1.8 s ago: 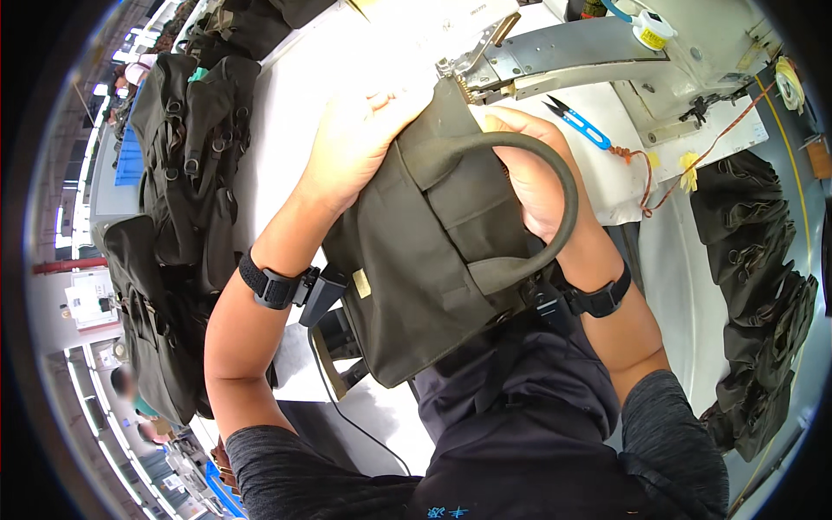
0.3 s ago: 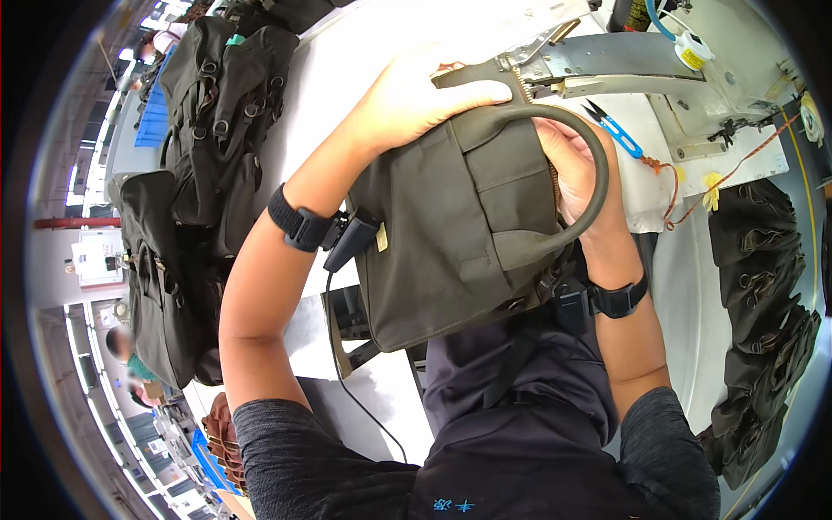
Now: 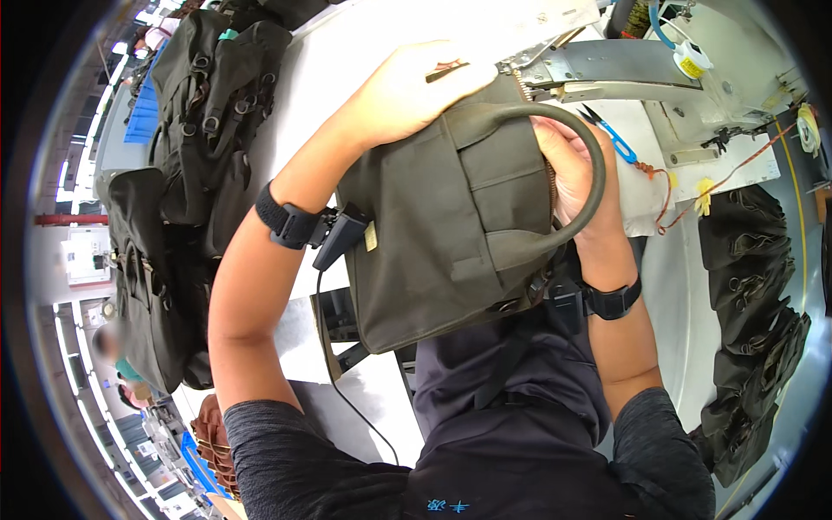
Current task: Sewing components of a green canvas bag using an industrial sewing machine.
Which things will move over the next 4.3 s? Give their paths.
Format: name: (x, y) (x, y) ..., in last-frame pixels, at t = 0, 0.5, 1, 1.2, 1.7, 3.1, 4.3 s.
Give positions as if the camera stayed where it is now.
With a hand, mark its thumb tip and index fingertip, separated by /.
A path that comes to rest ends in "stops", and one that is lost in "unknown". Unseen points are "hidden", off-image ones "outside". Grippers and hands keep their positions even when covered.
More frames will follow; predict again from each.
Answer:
green canvas bag with handles and zipper: (445, 214) (451, 208) (447, 201) (452, 209) (459, 214) (450, 208) (463, 261)
left hand: (489, 79)/(486, 64) (471, 48)/(482, 53) (470, 37)/(492, 13) (467, 45)/(487, 15) (496, 320)/(515, 298) (520, 258)/(529, 263) (556, 208)/(603, 159)
right hand: (531, 126)/(515, 115) (533, 103)/(515, 96) (529, 145)/(511, 134) (532, 165)/(515, 158) (537, 231)/(549, 244) (552, 243)/(536, 267) (540, 238)/(536, 263)

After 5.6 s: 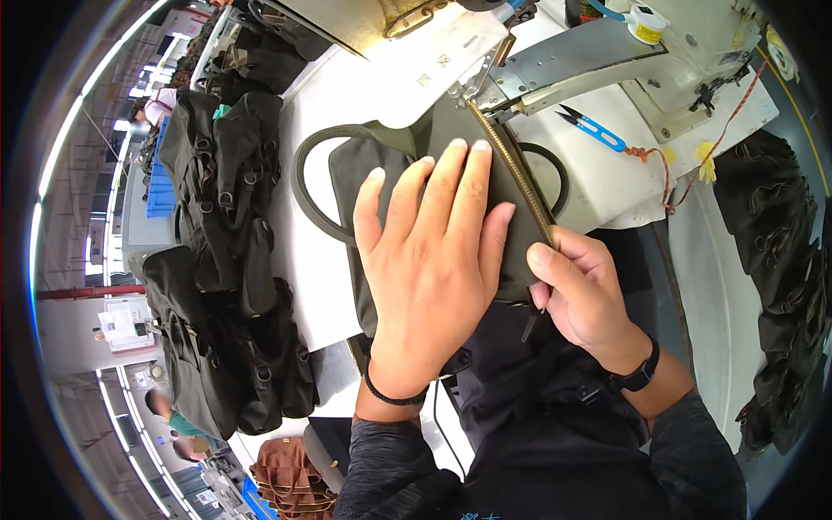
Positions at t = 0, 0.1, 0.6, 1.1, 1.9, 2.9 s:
green canvas bag with handles and zipper: (449, 169) (444, 173) (417, 169) (396, 157) (388, 148) (378, 147)
left hand: (492, 208)/(481, 154) (484, 193)/(475, 141) (486, 189)/(481, 139) (474, 170)/(467, 127) (482, 184)/(457, 144) (465, 166)/(471, 153)
right hand: (534, 247)/(542, 281) (527, 232)/(540, 266) (519, 202)/(541, 239) (495, 165)/(504, 200) (503, 131)/(493, 156) (490, 146)/(481, 174)

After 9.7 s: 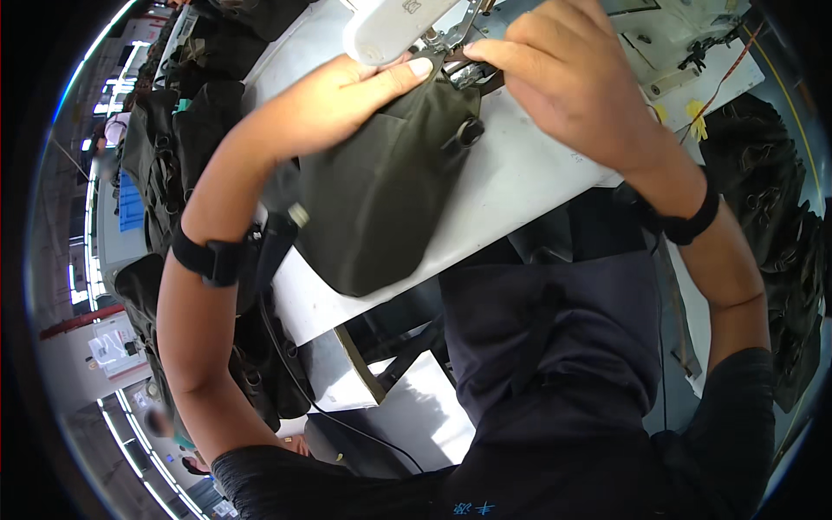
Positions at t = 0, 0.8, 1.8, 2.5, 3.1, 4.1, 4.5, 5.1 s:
green canvas bag with handles and zipper: (383, 182) (462, 216) (477, 217) (476, 197) (471, 196) (427, 185) (483, 187) (485, 181)
left hand: (411, 74)/(405, 94) (445, 101)/(445, 91) (464, 99)/(432, 92) (461, 83)/(439, 18) (460, 84)/(435, 63) (440, 79)/(448, 4) (457, 82)/(436, 50) (452, 79)/(427, 34)
right hand: (519, 69)/(479, 47) (550, 68)/(561, 39) (504, 97)/(476, 99) (502, 60)/(527, 31) (489, 55)/(489, 32) (475, 72)/(462, 46) (490, 34)/(503, 32) (483, 38)/(485, 33)

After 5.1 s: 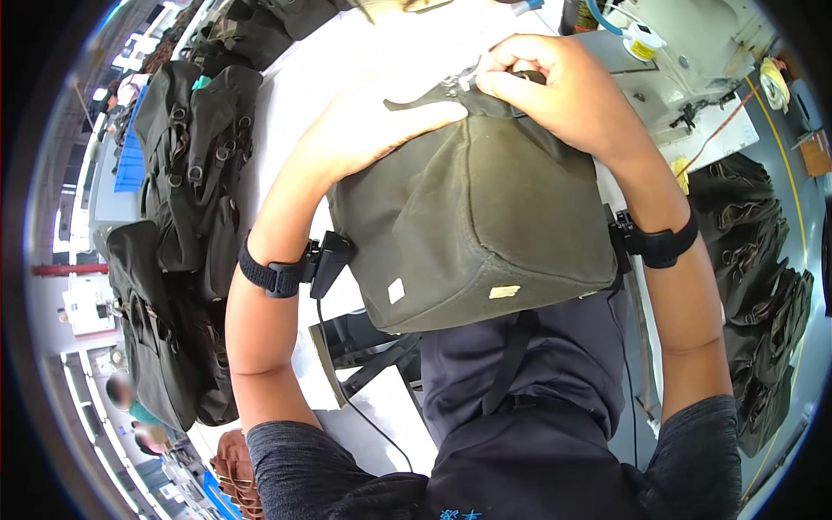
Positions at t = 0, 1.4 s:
green canvas bag with handles and zipper: (471, 208) (349, 149)
left hand: (456, 113)/(443, 68) (456, 203)/(449, 114)
right hand: (491, 80)/(494, 75) (454, 168)/(457, 151)

